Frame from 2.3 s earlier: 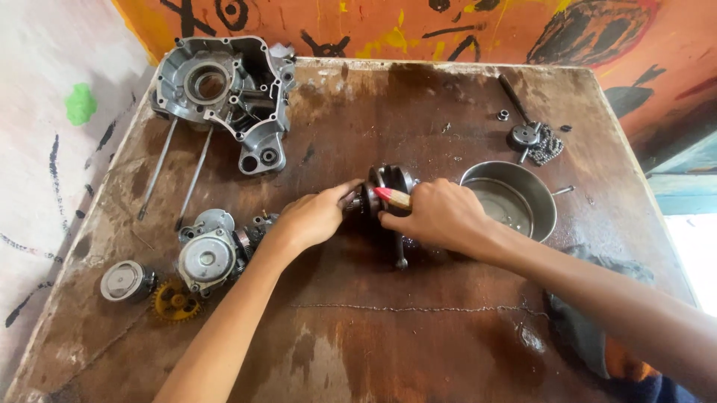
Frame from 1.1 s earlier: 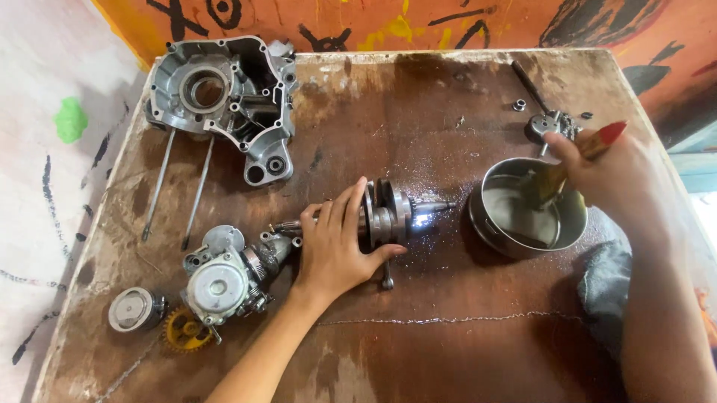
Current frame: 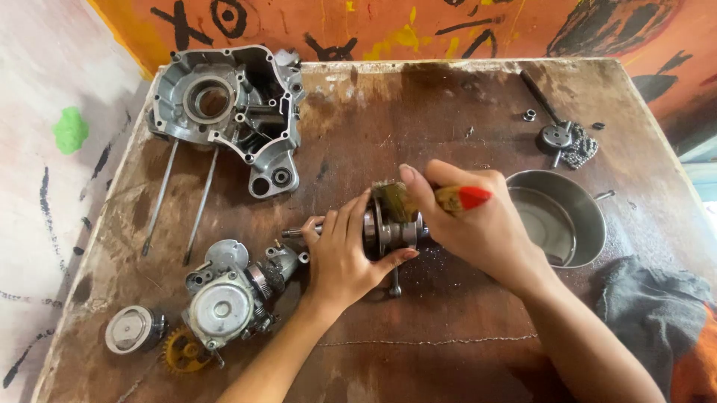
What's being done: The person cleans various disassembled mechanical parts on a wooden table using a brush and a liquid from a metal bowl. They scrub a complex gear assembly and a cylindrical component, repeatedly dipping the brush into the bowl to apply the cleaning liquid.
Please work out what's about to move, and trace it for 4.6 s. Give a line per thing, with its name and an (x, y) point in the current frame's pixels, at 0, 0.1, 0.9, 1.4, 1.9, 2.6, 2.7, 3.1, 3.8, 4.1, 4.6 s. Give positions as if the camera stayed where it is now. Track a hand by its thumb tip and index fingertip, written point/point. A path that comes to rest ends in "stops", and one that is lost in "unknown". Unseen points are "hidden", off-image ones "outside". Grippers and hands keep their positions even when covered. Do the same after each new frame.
paintbrush with red-tipped wooden handle: (435, 199) (447, 191) (458, 214) (466, 212) (465, 209) (449, 223) (475, 230) (460, 223) (459, 245) (465, 236) (476, 212)
steel crankshaft with connecting rod: (389, 224) (387, 223) (388, 224) (387, 216) (389, 215) (385, 209) (386, 208) (385, 210) (384, 204) (382, 205) (387, 219)
left hand: (416, 258)/(363, 193) (416, 260)/(361, 194) (418, 254)/(366, 191) (412, 244)/(365, 189) (414, 250)/(364, 184) (411, 248)/(363, 187) (411, 246)/(362, 186) (412, 246)/(362, 185) (404, 246)/(356, 181) (404, 237)/(358, 182) (415, 255)/(360, 198)
right hand: (416, 168)/(440, 196) (424, 161)/(447, 194) (432, 188)/(462, 216) (441, 183)/(473, 217) (437, 188)/(469, 219) (434, 202)/(475, 228) (445, 199)/(484, 231) (435, 205)/(468, 234) (429, 222)/(467, 249) (436, 208)/(474, 236) (454, 181)/(476, 212)

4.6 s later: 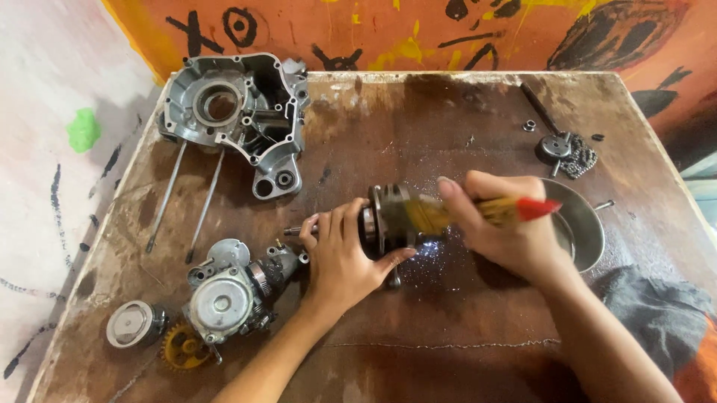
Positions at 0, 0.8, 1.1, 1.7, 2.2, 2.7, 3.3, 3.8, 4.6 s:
paintbrush with red-tipped wooden handle: (470, 214) (478, 217) (490, 210) (489, 204) (484, 210) (477, 223) (481, 220) (466, 225) (457, 229)
right hand: (449, 183)/(470, 214) (454, 187)/(479, 217) (456, 179)/(488, 214) (456, 180)/(486, 215) (450, 184)/(472, 219) (443, 192)/(465, 222) (444, 192)/(473, 222) (435, 199)/(466, 225) (433, 205)/(475, 230)

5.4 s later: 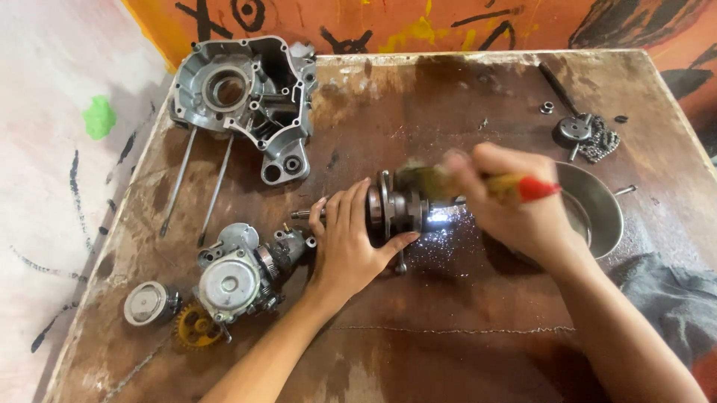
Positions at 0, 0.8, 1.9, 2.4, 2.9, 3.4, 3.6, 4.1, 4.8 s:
paintbrush with red-tipped wooden handle: (476, 185) (494, 182) (467, 205) (383, 193) (379, 216) (415, 184) (449, 194) (499, 188) (503, 188)
steel crankshaft with connecting rod: (393, 207) (391, 205) (388, 206) (383, 217) (375, 217) (384, 214) (386, 207) (392, 209) (393, 208)
left hand: (415, 241)/(365, 183) (413, 240)/(368, 191) (413, 239)/(360, 180) (415, 241)/(351, 178) (408, 235)/(353, 187) (410, 242)/(355, 183) (404, 247)/(360, 182) (412, 242)/(368, 188) (413, 240)/(368, 185)
right hand: (457, 158)/(490, 189) (464, 156)/(490, 192) (437, 191)/(464, 212) (346, 176)/(376, 188) (348, 207)/(369, 208) (370, 178)/(404, 196) (421, 170)/(448, 195) (504, 142)/(505, 174) (499, 157)/(504, 189)

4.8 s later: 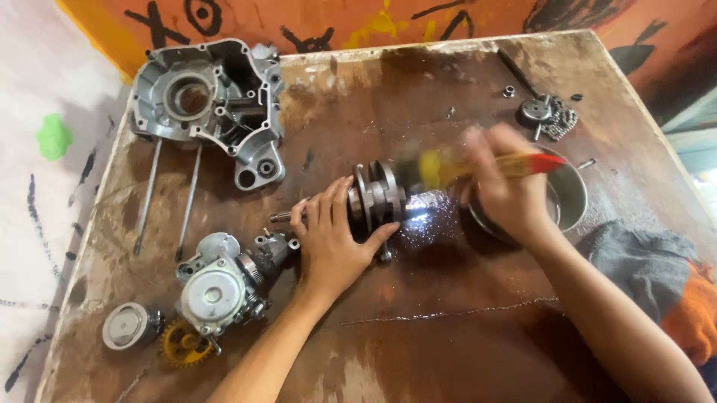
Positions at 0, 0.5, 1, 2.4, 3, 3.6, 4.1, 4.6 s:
paintbrush with red-tipped wooden handle: (476, 169) (556, 163) (571, 140) (434, 204) (423, 212) (412, 226) (449, 200) (430, 209)
right hand: (469, 140)/(476, 170) (538, 127)/(551, 163) (561, 98)/(559, 135) (413, 182)/(440, 204) (402, 200)/(428, 213) (392, 214)/(420, 222) (432, 186)/(449, 202) (403, 201)/(416, 205)

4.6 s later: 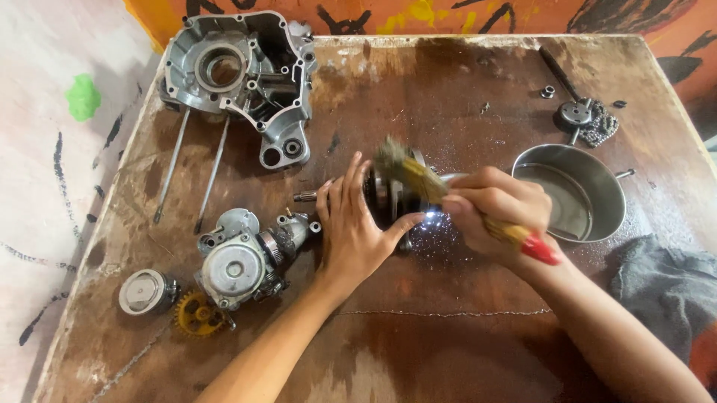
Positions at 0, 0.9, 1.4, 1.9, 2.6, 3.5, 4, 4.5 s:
paintbrush with red-tipped wooden handle: (465, 204) (465, 195) (516, 189) (536, 178) (520, 184) (516, 191) (513, 191) (506, 199)
left hand: (420, 221)/(363, 162) (422, 219)/(367, 164) (423, 227)/(376, 167) stops
right hand: (438, 194)/(450, 199) (448, 186)/(470, 201) (497, 173)/(515, 199) (519, 153)/(527, 186) (509, 157)/(523, 185) (502, 168)/(509, 193) (498, 166)/(501, 184) (501, 171)/(499, 189)

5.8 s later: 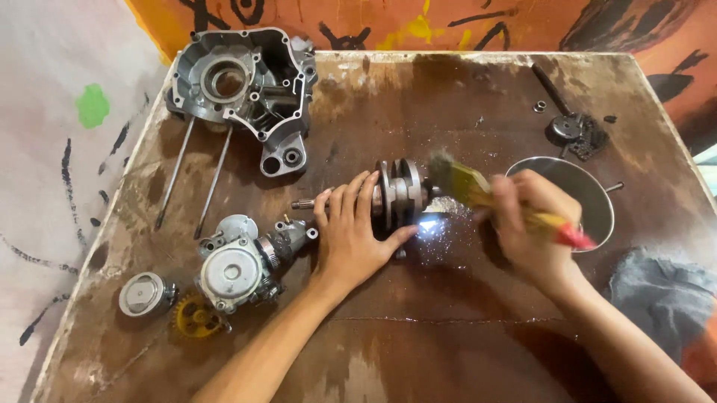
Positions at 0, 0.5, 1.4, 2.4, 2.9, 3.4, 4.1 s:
paintbrush with red-tipped wooden handle: (510, 204) (517, 206) (510, 201) (520, 190) (511, 215) (499, 230) (509, 222)
right hand: (491, 185)/(489, 206) (496, 183)/(494, 206) (506, 179)/(503, 197) (526, 156)/(523, 182) (506, 184)/(506, 208) (498, 200)/(494, 222) (514, 195)/(508, 217)

